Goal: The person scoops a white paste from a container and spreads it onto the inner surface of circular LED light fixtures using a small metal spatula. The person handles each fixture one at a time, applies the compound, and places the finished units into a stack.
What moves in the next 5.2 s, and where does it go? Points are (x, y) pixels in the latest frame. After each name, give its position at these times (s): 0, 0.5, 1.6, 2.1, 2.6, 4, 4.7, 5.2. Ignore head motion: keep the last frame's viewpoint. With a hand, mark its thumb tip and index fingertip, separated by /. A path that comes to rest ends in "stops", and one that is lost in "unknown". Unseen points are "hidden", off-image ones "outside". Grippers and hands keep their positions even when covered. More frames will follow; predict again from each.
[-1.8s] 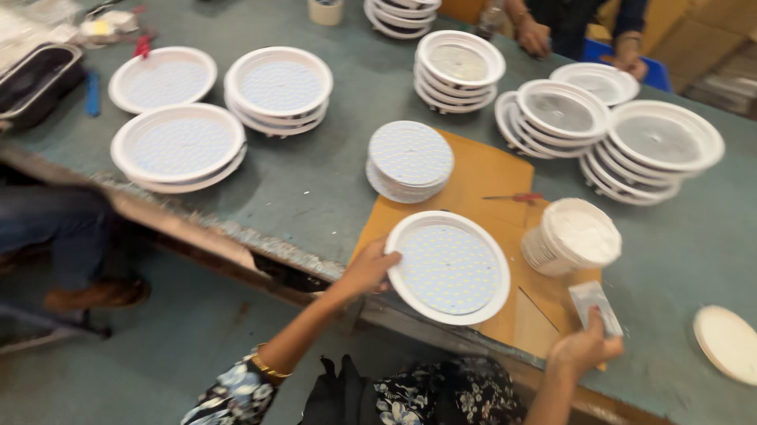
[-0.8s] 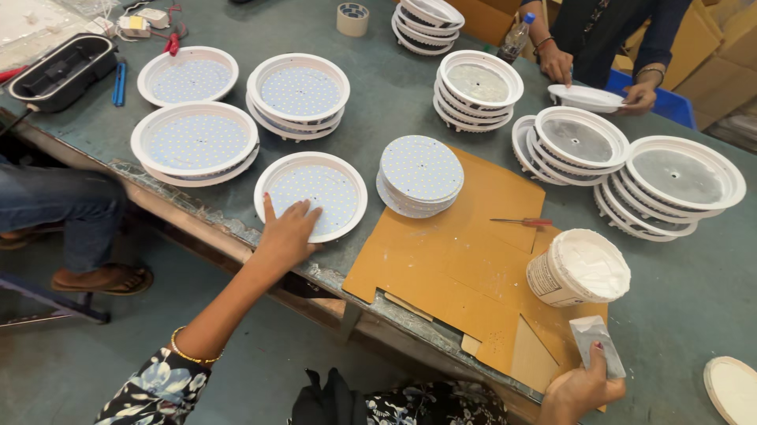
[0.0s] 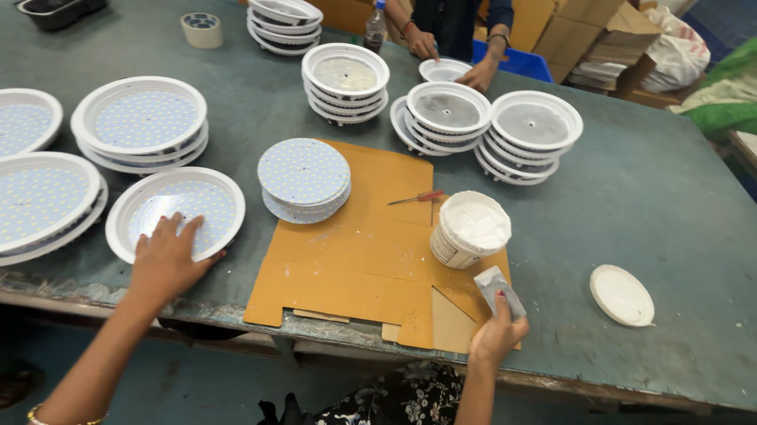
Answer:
white round fixture with LED board: (176, 216) (192, 219) stops
white round housing with bare metal interior: (345, 71) (345, 71) (381, 196) (388, 275) stops
white round housing with pale metal interior: (447, 71) (447, 71) (447, 71) (447, 71) (447, 71) (509, 37) (564, 132) (563, 130)
left hand: (224, 260)/(200, 217) (332, 138)/(319, 101) (360, 228)/(355, 200) (349, 334)/(356, 283) (402, 92)/(399, 104) (450, 73)/(452, 60) (471, 122)/(488, 111) (469, 123)/(490, 117)

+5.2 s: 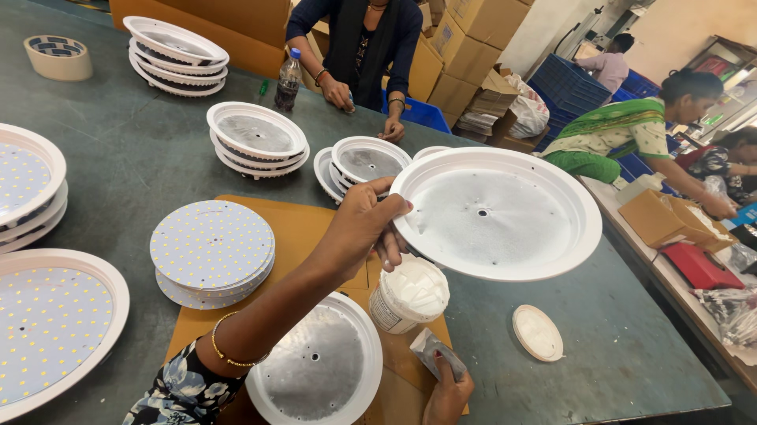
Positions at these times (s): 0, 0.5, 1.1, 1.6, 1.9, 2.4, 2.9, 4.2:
small metal spatula: (436, 354) (437, 353) (443, 353) (439, 353) (441, 349) (440, 356) (433, 353) (482, 344)
white round housing with pale metal interior: (492, 214) (465, 165) (372, 168) (384, 157) (393, 149) (422, 271) (380, 143) (370, 156)
left hand: (404, 205)/(421, 194) (380, 176)/(392, 175) (333, 181)/(333, 179) (345, 160)/(343, 155) (353, 149)/(338, 141) (313, 247)/(300, 207) (347, 142)/(324, 134) (295, 301)/(283, 300)
right hand: (440, 355)/(441, 347) (441, 355)/(446, 348) (446, 355)/(448, 347) (442, 354)/(442, 348) (444, 352)/(442, 344) (443, 357)/(442, 351) (438, 354)/(436, 349) (484, 348)/(490, 336)

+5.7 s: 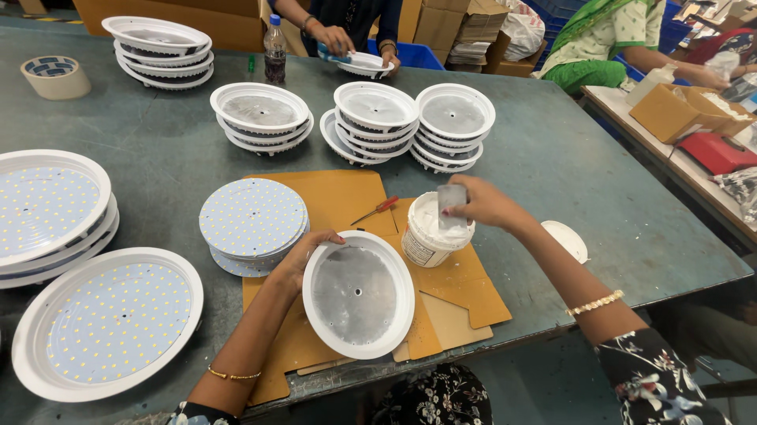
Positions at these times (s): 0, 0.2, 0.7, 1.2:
small metal spatula: (452, 205) (460, 200) (421, 253) (380, 307)
white round housing with bare metal interior: (358, 293) (358, 292) (362, 301) (361, 309)
left hand: (339, 240)/(347, 245) (338, 239)/(347, 244) (344, 247)/(352, 253) (352, 249)/(361, 254)
right hand: (446, 213)/(447, 197) (454, 204)/(454, 192) (381, 295)/(376, 267) (394, 348)/(377, 316)

